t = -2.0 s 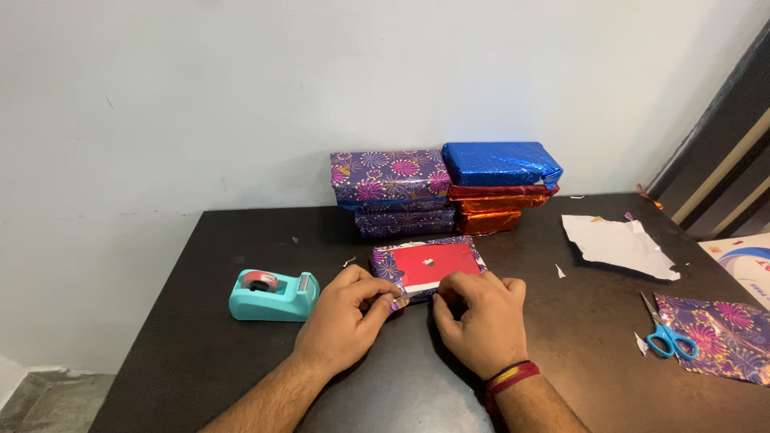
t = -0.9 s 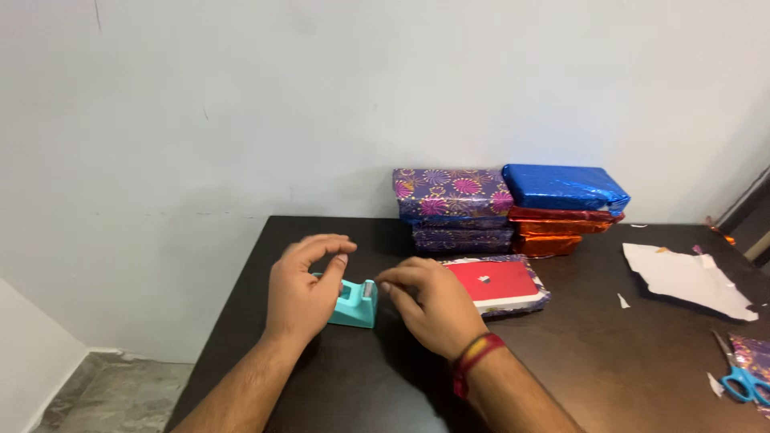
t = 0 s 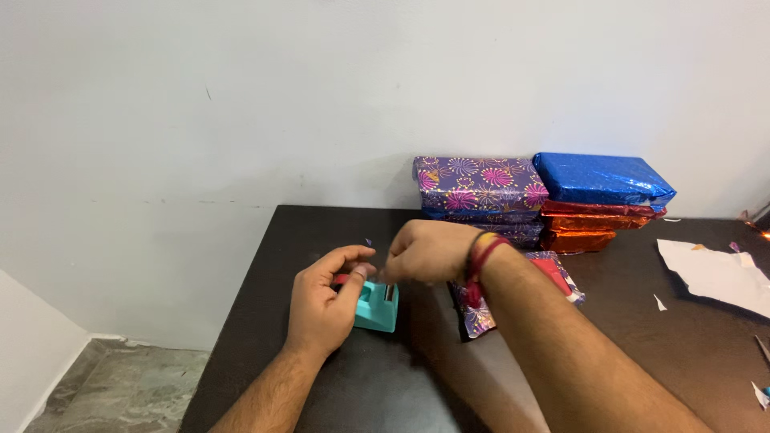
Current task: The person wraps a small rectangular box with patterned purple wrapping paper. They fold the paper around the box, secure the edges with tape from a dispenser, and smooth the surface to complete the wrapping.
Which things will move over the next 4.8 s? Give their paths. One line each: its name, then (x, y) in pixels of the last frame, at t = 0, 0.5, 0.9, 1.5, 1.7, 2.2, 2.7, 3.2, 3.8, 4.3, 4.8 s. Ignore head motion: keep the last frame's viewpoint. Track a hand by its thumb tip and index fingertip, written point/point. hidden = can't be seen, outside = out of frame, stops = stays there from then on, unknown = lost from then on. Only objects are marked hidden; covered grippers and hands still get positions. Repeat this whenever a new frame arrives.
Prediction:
small red-topped box partly wrapped in purple paper: (541, 279) (541, 279) (541, 279) (533, 298) (528, 296) (531, 294) (532, 293) (532, 296) (528, 294) (530, 295) (534, 299)
strip of clear tape: (380, 272) (401, 295) (421, 279) hidden hidden hidden hidden hidden hidden hidden hidden
left hand: (363, 268)/(372, 253) (389, 288)/(384, 256) (387, 283)/(384, 262) (489, 357)/(478, 308) (489, 339)/(486, 315) (487, 324)/(487, 314) (482, 321)/(487, 312) (467, 329)/(482, 295) (473, 332)/(474, 295) (470, 325)/(480, 293) (483, 326)/(484, 312)
right hand: (385, 279)/(401, 288) (409, 296)/(411, 306) (426, 270)/(422, 279) (531, 338)/(533, 338) (527, 333)/(526, 335) (529, 328)/(529, 329) (522, 333)/(525, 334) (521, 331)/(523, 335) (524, 338)/(529, 335) (523, 357)/(525, 355) (524, 351)/(526, 349)

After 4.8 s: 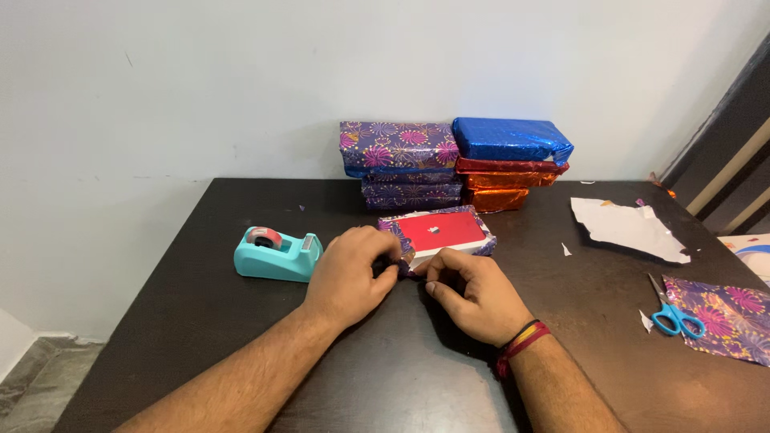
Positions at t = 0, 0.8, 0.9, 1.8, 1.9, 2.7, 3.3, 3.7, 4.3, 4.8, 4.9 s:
small red-topped box partly wrapped in purple paper: (436, 237) (438, 235) (438, 235) (436, 230) (436, 230) (432, 219) (437, 232) (442, 230) (446, 230) (440, 232) (440, 231)
left hand: (395, 267)/(395, 255) (402, 271)/(400, 266) (404, 276)/(399, 267) (405, 263)/(397, 255) (407, 262)/(401, 246) (402, 240)/(376, 205) (399, 224)/(385, 208) (405, 233)/(400, 214) (405, 238)/(405, 215) (401, 230)/(399, 219) (399, 229)/(398, 220)
right hand: (434, 289)/(435, 286) (435, 279)/(438, 275) (435, 278)/(438, 276) (440, 270)/(442, 272) (446, 262)/(447, 262) (506, 229)/(502, 231) (501, 226)/(505, 222) (423, 244)/(419, 253) (415, 242)/(416, 249) (411, 240)/(435, 248) (408, 241)/(434, 248)

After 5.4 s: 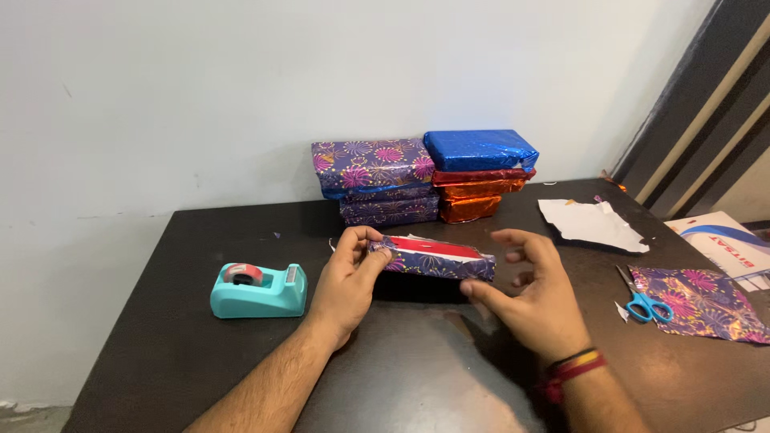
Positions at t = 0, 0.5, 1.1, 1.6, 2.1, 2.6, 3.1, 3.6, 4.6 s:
small red-topped box partly wrapped in purple paper: (431, 257) (435, 265) (438, 263) (444, 261) (441, 265) (432, 284) (436, 287) (436, 284) (437, 266)
smaller purple wrapping paper scrap with white back: (591, 225) (591, 225) (591, 225) (588, 213) (516, 226) (433, 251) (438, 267) (437, 267) (570, 238)
left hand: (387, 252)/(386, 240) (418, 295)/(403, 268) (416, 279)/(404, 261) (409, 264)/(393, 222) (401, 249)/(396, 225) (397, 255)/(391, 234) (405, 270)/(397, 265) (412, 276)/(381, 228) (420, 289)/(393, 245)
right hand: (469, 286)/(495, 240) (474, 295)/(481, 280) (511, 261)/(512, 246) (565, 230)/(563, 220) (570, 208)/(580, 199) (481, 256)/(473, 250) (497, 253)/(490, 255) (474, 274)/(483, 226) (693, 301)/(687, 268)

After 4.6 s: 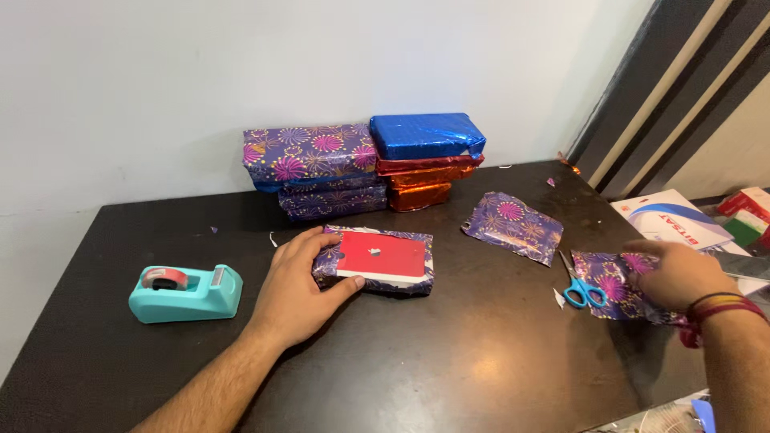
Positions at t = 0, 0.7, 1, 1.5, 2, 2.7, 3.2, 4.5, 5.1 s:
small red-topped box partly wrapped in purple paper: (375, 260) (380, 264) (360, 275) (363, 265) (375, 258) (379, 260) (377, 264) (354, 267) (354, 267)
larger purple patterned wrapping paper piece: (626, 286) (570, 174) (390, 259) (377, 251) (370, 244) (375, 249) (374, 254) (344, 259) (344, 259)
left hand: (358, 284)/(333, 239) (362, 288)/(339, 240) (355, 284)/(335, 242) (320, 253)/(316, 224) (341, 271)/(335, 237) (349, 281)/(346, 241) (346, 292)/(345, 239) (157, 261)/(170, 241) (157, 265)/(185, 268)
right hand: (634, 282)/(630, 251) (562, 183)/(546, 184) (398, 235)/(394, 224) (401, 257)/(400, 230) (427, 247)/(423, 224) (408, 296)/(405, 247) (412, 297)/(412, 242) (258, 276)/(260, 270) (201, 271)/(213, 273)

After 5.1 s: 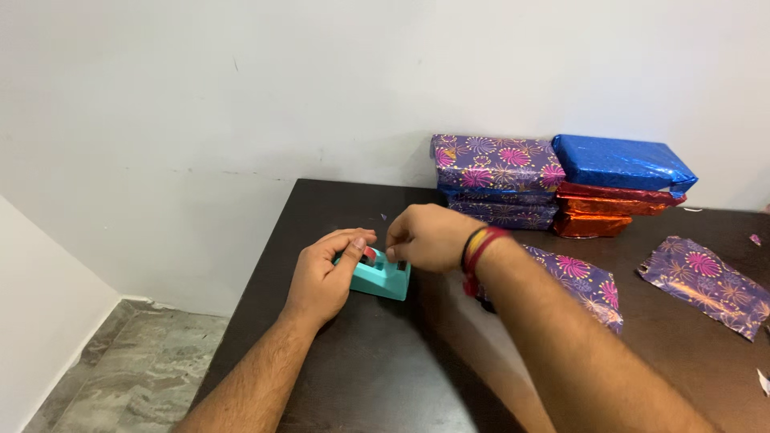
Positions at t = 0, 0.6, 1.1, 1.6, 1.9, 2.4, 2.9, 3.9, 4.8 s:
strip of clear tape: hidden (395, 252) (414, 268) (428, 259) (582, 284) (626, 306) (596, 297) (532, 279) hidden
left hand: (361, 240)/(374, 246) (371, 247)/(376, 250) (400, 263)/(371, 253) (395, 259)/(371, 250) (417, 259)/(408, 231) (518, 322)/(512, 250) (525, 301)/(513, 269) (525, 304)/(528, 279) (522, 306)/(541, 257)
right hand: (392, 254)/(395, 257) (403, 251)/(411, 265) (419, 268)/(420, 277) (438, 260)/(438, 271) (592, 287)/(585, 288) (639, 306)/(631, 309) (684, 307)/(667, 304) (542, 283)/(549, 306) (601, 328)/(650, 262)

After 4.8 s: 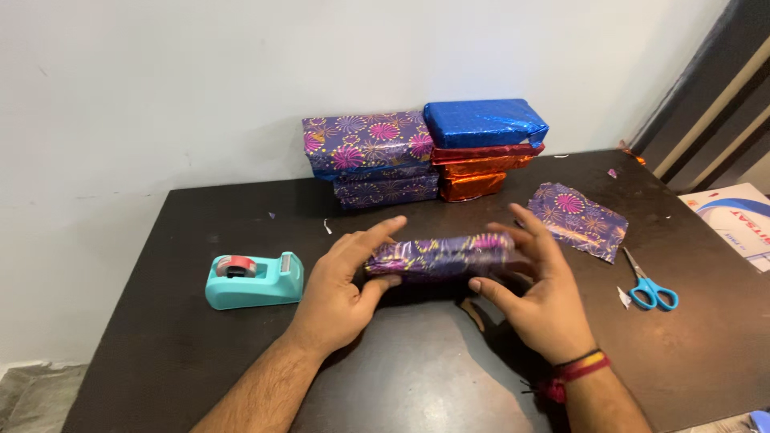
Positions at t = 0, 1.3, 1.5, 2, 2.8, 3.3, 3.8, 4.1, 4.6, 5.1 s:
small red-topped box partly wrapped in purple paper: (439, 261) (415, 268) (415, 268) (415, 268) (415, 268) (431, 268) (427, 258) (418, 257) (422, 255) (427, 256)
larger purple patterned wrapping paper piece: (439, 250) (414, 260) (414, 260) (414, 260) (414, 260) (433, 263) (430, 250) (422, 250) (428, 249) (431, 250)
strip of clear tape: hidden hidden hidden (270, 252) (339, 231) (499, 256) (511, 260) (502, 260) (488, 269) (468, 277)
left hand: (398, 281)/(405, 228) (226, 240)/(239, 224) (222, 243)/(241, 229) (240, 249)/(252, 232) (245, 248)/(254, 239) (412, 315)/(411, 242) (412, 269)/(399, 224) (403, 281)/(407, 235) (406, 272)/(435, 249) (414, 276)/(438, 251)
right hand: (476, 284)/(508, 212) (263, 254)/(259, 250) (269, 254)/(266, 257) (275, 250)/(293, 262) (351, 230)/(359, 234) (512, 257)/(503, 250) (525, 258)/(507, 260) (515, 257)/(497, 261) (497, 269)/(492, 271) (473, 280)/(473, 284)

